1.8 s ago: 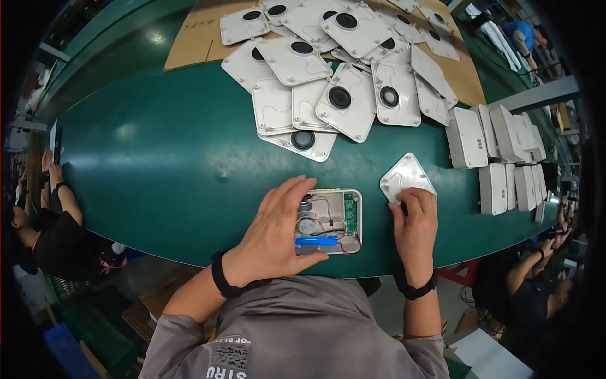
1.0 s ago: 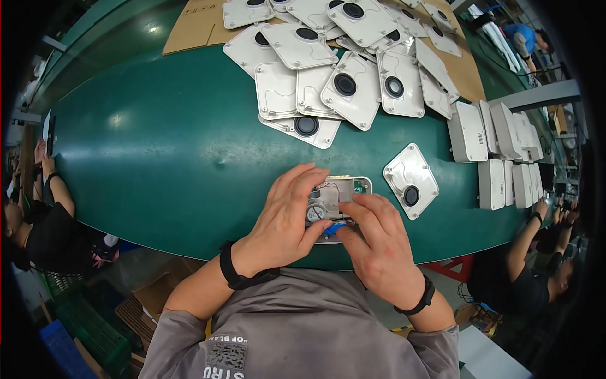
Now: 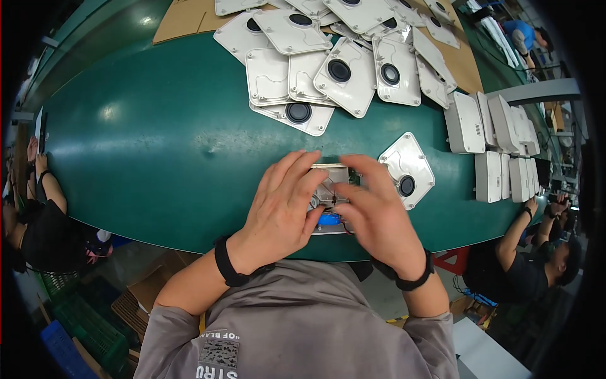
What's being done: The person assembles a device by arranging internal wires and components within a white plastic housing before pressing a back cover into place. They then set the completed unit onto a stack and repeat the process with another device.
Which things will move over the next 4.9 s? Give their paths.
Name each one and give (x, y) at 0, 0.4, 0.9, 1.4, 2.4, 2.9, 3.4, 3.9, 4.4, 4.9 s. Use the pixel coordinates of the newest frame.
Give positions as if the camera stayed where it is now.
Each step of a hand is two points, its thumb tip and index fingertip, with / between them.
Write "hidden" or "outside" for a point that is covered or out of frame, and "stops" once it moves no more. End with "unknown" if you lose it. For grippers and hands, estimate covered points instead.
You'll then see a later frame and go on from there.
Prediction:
white plastic device housing with electronics: (331, 199) (335, 200) (335, 199) (334, 199) (333, 200) (332, 199) (334, 199) (337, 214) (330, 210) (330, 195)
white back cover with speaker: (407, 170) (407, 170) (407, 170) (407, 170) (407, 170) (407, 170) (406, 170) (403, 206) (391, 249) (335, 224)
left hand: (315, 207)/(325, 170) (313, 208)/(326, 176) (319, 205)/(331, 191) (318, 208)/(331, 195) (317, 209)/(335, 198) (315, 207)/(332, 198) (314, 209)/(333, 181) (316, 222)/(338, 191) (313, 249)/(310, 206) (296, 234)/(287, 233)
right hand: (342, 214)/(346, 197) (358, 234)/(359, 220) (343, 220)/(343, 208) (342, 212)/(342, 204) (344, 207)/(349, 202) (351, 197)/(351, 194) (400, 191)/(406, 183) (426, 206)/(418, 203) (423, 248)/(424, 224) (371, 222)/(373, 210)

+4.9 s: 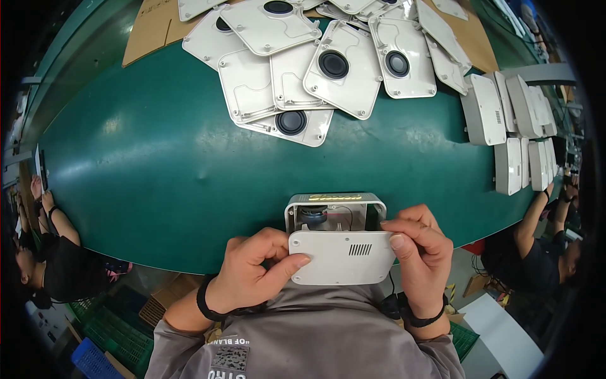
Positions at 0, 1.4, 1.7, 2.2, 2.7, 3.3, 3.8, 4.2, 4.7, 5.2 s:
white plastic device housing with electronics: (335, 218) (341, 225) (332, 229) (396, 223) (490, 176) stops
white back cover with speaker: (341, 257) (346, 231) (338, 237) (403, 224) (500, 176) stops
white back cover with speaker: (447, 70) (447, 70) (447, 70) (447, 70) (447, 70) (453, 64) (365, 176) (353, 213) (372, 162) (392, 163)
left hand: (303, 256)/(293, 255) (338, 259)/(347, 220) (325, 277)/(336, 229) (367, 262)/(395, 205) (321, 193)/(314, 155) (317, 189)/(313, 170) (357, 208)/(349, 181) (324, 223)/(329, 189) (337, 180)/(332, 161) (343, 181)/(339, 165)
right hand: (383, 239)/(386, 225) (365, 200)/(379, 190) (343, 232)/(362, 226) (406, 234)/(400, 218) (486, 203)/(469, 196) (445, 88)/(450, 73) (387, 211)/(388, 184) (381, 208)/(382, 179) (393, 173)/(392, 160) (414, 168)/(410, 153)

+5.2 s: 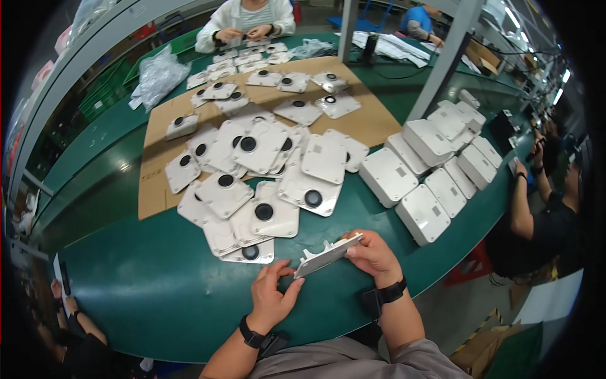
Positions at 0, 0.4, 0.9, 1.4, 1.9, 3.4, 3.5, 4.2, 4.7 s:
white back cover with speaker: (328, 256) (334, 249) (340, 229) (348, 222) (348, 225) (377, 220) (375, 220) (368, 222) (364, 223)
left hand: (299, 279)/(291, 270) (295, 278)/(291, 269) (295, 266)/(291, 261) (307, 270)/(302, 261) (315, 280)/(310, 269) (340, 284)/(336, 275) stops
right hand: (349, 251)/(342, 243) (355, 232)/(337, 228) (360, 211)/(339, 210) (372, 205)/(348, 201) (376, 209)/(353, 206) (366, 194)/(361, 206) (365, 195)/(360, 207) (361, 195)/(355, 207) (362, 190)/(354, 207)

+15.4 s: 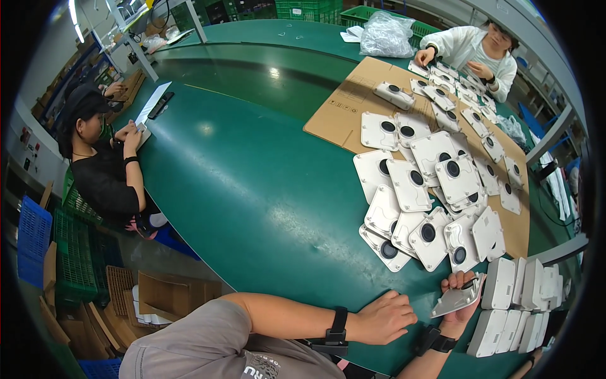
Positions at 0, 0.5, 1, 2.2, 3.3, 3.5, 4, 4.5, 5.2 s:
white back cover with speaker: (457, 297) (457, 296) (458, 296) (440, 313) (454, 299) stops
white plastic device housing with electronics: (141, 135) (141, 135) (141, 135) (247, 176) (395, 315) (393, 315) (393, 314) (389, 310) (394, 314)
left hand: (403, 332)/(411, 322) (402, 332)/(411, 322) (403, 332)/(410, 322) (232, 200)/(217, 154) (359, 334)/(390, 285) (360, 334)/(389, 285) (362, 319)/(387, 287) (365, 319)/(390, 293) (363, 319)/(382, 309)
right hand: (483, 274)/(466, 283) (482, 274)/(466, 282) (482, 274)/(466, 282) (456, 322)/(460, 316) (372, 333)/(387, 322) (369, 333)/(379, 326) (375, 337)/(379, 327) (384, 334)/(390, 321) (391, 346)/(401, 336)

